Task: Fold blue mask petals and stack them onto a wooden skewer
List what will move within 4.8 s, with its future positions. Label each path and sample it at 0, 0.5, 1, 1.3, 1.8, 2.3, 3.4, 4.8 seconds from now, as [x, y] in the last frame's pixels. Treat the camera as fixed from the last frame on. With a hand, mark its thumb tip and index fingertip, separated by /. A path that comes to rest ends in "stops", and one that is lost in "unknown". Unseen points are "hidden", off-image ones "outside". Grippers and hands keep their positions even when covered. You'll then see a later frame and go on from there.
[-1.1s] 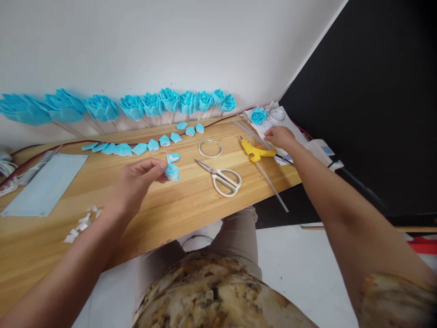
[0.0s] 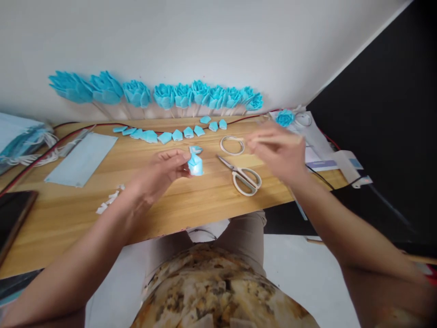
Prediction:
wooden skewer: [277, 140] [186, 187] [184, 173] [186, 175] [179, 184] [171, 195] [168, 196] [165, 195]
folded blue mask petal: [195, 165] [197, 166] [202, 174] [204, 177] [208, 170] [200, 171] [198, 173] [196, 169]
left hand: [193, 154]/[191, 161] [199, 158]/[195, 165] [202, 168]/[199, 176] [204, 169]/[201, 180] [186, 181]/[189, 175] [184, 186]/[192, 177] [180, 186]/[185, 188] [179, 182]/[184, 187]
right hand: [244, 145]/[242, 147] [210, 185]/[197, 185] [209, 167]/[208, 176] [207, 172]/[210, 176] [212, 163]/[215, 168] [206, 166]/[209, 172] [203, 166]/[207, 172] [209, 169]/[203, 163]

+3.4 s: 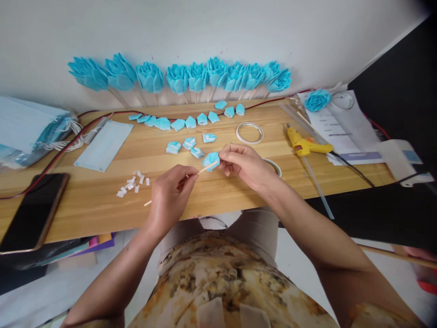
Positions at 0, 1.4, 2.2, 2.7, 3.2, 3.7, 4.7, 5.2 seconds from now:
wooden skewer: [181, 184] [178, 183] [180, 182] [190, 169] [181, 182] [182, 185] [187, 178] [192, 166]
folded blue mask petal: [212, 161] [209, 158] [213, 158] [215, 150] [213, 153] [212, 154] [215, 149] [215, 136]
pile of white paper scraps: [133, 184] [133, 184] [133, 184] [133, 184] [133, 184] [129, 182] [140, 175] [140, 175]
left hand: [193, 175]/[198, 177] [192, 171]/[197, 176] [195, 172]/[200, 175] [164, 160]/[167, 158] [135, 172]/[131, 148] [102, 170]/[105, 160] [213, 163]/[212, 155] [215, 147]/[212, 148]
right hand: [217, 155]/[221, 161] [224, 158]/[217, 151] [214, 164]/[213, 145] [216, 153]/[214, 136] [214, 155]/[214, 144] [214, 156]/[212, 146] [216, 150]/[212, 140] [217, 144]/[216, 149]

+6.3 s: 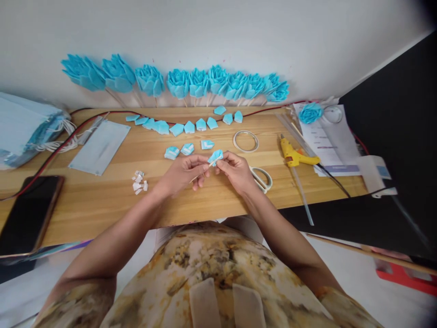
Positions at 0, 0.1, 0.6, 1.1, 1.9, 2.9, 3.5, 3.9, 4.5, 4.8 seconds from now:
wooden skewer: [190, 181] [188, 182] [173, 198] [174, 198] [176, 200] [177, 182] [183, 188] stops
folded blue mask petal: [215, 158] [214, 160] [206, 185] [205, 183] [207, 188] [208, 173] [209, 178] stops
folded blue mask petal: [194, 159] [194, 159] [194, 159] [194, 159] [202, 149] [208, 141] [203, 147] stops
left hand: [213, 168]/[211, 167] [209, 170]/[210, 164] [197, 187]/[201, 187] [195, 188]/[197, 187] [201, 154]/[200, 154] [182, 177]/[183, 182] [193, 158]/[194, 157] [202, 151]/[198, 154] [194, 146]/[191, 147] [195, 150]/[197, 153]
right hand: [214, 162]/[214, 163] [216, 165]/[214, 162] [234, 158]/[229, 153] [201, 154]/[200, 155] [201, 149]/[205, 141] [212, 133]/[212, 133] [206, 142]/[207, 137] [207, 144]/[205, 139] [203, 151]/[205, 154] [202, 153]/[203, 155]

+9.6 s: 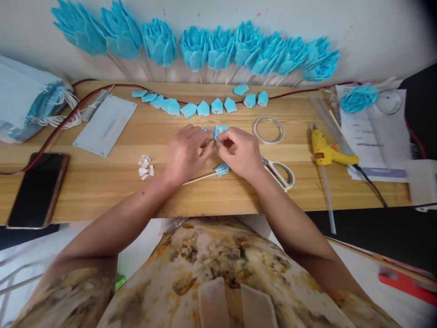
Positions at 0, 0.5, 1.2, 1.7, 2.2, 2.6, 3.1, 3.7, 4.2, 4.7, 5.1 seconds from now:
left hand: [211, 140]/[212, 147] [214, 141]/[213, 146] [159, 141]/[160, 147] [144, 158]/[141, 158] [219, 136]/[212, 141] [213, 133]/[207, 137] [208, 134]/[204, 139] [208, 128]/[205, 137] [214, 136]/[215, 139] [212, 139]/[214, 141] [212, 139]/[214, 142]
right hand: [219, 145]/[218, 147] [219, 144]/[220, 148] [222, 136]/[226, 140] [220, 137]/[223, 139] [222, 132]/[225, 136] [228, 130]/[221, 138] [219, 140]/[220, 147] [220, 138]/[226, 145] [219, 139]/[227, 145] [219, 141]/[223, 147] [219, 141]/[224, 147]

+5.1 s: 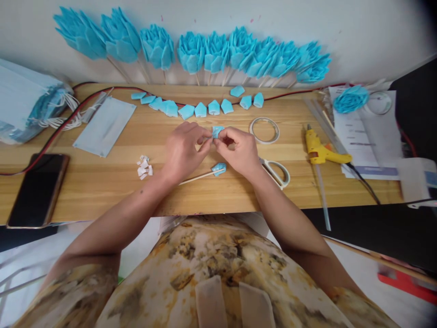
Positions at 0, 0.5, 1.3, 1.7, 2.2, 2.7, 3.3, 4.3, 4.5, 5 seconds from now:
folded blue mask petal: [216, 133] [215, 134] [214, 136] [217, 129] [214, 130] [214, 130] [218, 127] [208, 157] [210, 161] [210, 163]
left hand: [208, 139]/[211, 142] [207, 142]/[208, 146] [205, 137]/[207, 143] [163, 125]/[166, 131] [140, 156]/[139, 156] [205, 133]/[207, 134] [210, 124]/[209, 133] [200, 152]/[200, 158] [202, 156]/[202, 163] [203, 158]/[202, 162]
right hand: [216, 141]/[220, 147] [214, 142]/[218, 148] [216, 141]/[220, 147] [219, 135]/[226, 142] [217, 137]/[223, 145] [216, 138]/[222, 145] [219, 135]/[225, 144] [223, 164]/[222, 168] [220, 167]/[221, 170] [216, 164]/[217, 167]

